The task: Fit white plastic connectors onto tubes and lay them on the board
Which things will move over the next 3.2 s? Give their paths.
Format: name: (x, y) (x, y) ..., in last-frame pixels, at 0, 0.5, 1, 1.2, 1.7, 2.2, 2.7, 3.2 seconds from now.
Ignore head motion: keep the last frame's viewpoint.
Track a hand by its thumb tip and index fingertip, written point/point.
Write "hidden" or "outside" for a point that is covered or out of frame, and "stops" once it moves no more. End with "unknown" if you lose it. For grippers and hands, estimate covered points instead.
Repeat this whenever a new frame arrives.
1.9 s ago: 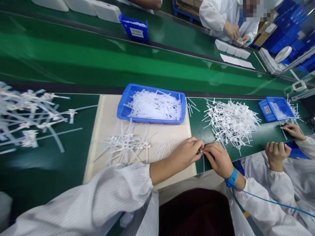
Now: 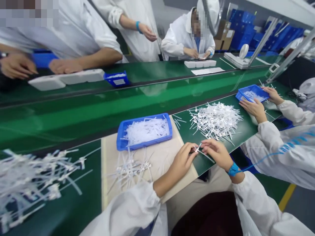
left hand: (196, 151)/(198, 149) (195, 153)/(196, 154) (194, 154)/(195, 158) (195, 154)/(195, 156) (193, 153)/(193, 154) (191, 153)/(192, 155) (192, 153)/(191, 155) (195, 153)/(194, 155)
right hand: (205, 147)/(202, 143) (200, 154)/(197, 152) (199, 155)/(199, 155) (199, 155)/(198, 153) (200, 153)/(198, 150) (197, 157)/(194, 148) (197, 157)/(194, 146) (199, 154)/(193, 152)

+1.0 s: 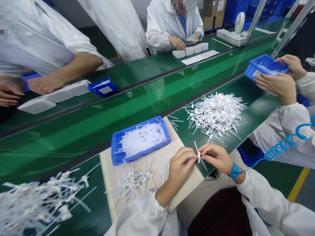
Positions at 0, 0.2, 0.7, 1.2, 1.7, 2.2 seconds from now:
right hand: (201, 157)/(201, 157) (201, 156)/(199, 155) (202, 153)/(200, 150) (200, 158)/(195, 148) (200, 158)/(195, 147) (200, 156)/(195, 153)

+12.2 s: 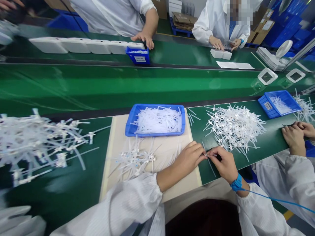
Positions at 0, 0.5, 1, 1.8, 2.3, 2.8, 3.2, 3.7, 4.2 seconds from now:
right hand: (210, 155)/(209, 158) (209, 155)/(205, 156) (209, 155)/(209, 157) (209, 155)/(210, 156) (206, 154)/(210, 161) (223, 149)/(217, 146) (210, 162)/(207, 152) (212, 161)/(208, 159) (211, 161)/(207, 158)

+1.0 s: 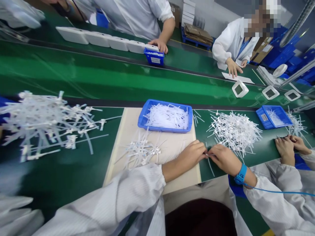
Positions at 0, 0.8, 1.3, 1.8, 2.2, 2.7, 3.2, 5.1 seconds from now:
white plastic connector with tubes: (207, 155) (208, 155) (208, 155) (210, 151) (210, 156) (210, 157) (211, 158) (149, 148)
left hand: (209, 155)/(205, 156) (209, 156)/(206, 155) (210, 155)/(204, 158) (210, 153)/(207, 153) (208, 156)/(208, 155) (208, 159)/(208, 158) (207, 157)/(208, 158) outside
right hand: (209, 155)/(209, 157) (210, 155)/(210, 156) (207, 154)/(210, 160) (224, 149)/(218, 147) (211, 160)/(209, 152) (213, 159)/(210, 157) (212, 159)/(209, 156) (149, 148)/(153, 148)

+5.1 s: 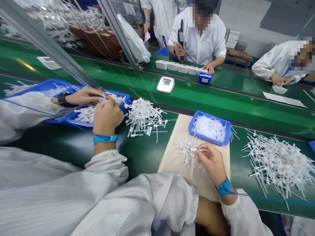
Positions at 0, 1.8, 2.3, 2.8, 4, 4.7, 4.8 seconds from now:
white plastic connector with tubes: hidden hidden hidden (246, 148) hidden (245, 173) (243, 172)
right hand: (195, 151)/(196, 151) (213, 167)/(205, 165) (253, 155)/(248, 154) (249, 148)/(245, 149) unknown

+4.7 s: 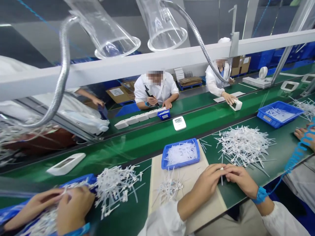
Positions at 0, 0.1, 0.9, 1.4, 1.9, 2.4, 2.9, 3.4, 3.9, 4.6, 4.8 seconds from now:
white plastic connector with tubes: (222, 170) (220, 170) (221, 175) (226, 173) (226, 178) (224, 182) (223, 178) (222, 175) stops
short translucent tube: hidden hidden (230, 158) (229, 165) (227, 166) (226, 166) (229, 166) (225, 173) stops
left hand: (218, 176)/(230, 171) (219, 176)/(230, 173) (221, 177)/(218, 172) (219, 179)/(221, 169) (223, 184)/(229, 174) (221, 184)/(228, 181) (219, 178)/(225, 178) (221, 178)/(222, 176) (222, 177)/(222, 177) stops
right hand: (224, 174)/(223, 178) (224, 175)/(225, 181) (234, 162)/(232, 161) (231, 165)/(228, 165) (230, 164)/(227, 165) (230, 164)/(227, 165) (233, 163)/(229, 164) (225, 172)/(222, 172) (225, 174)/(224, 175) stops

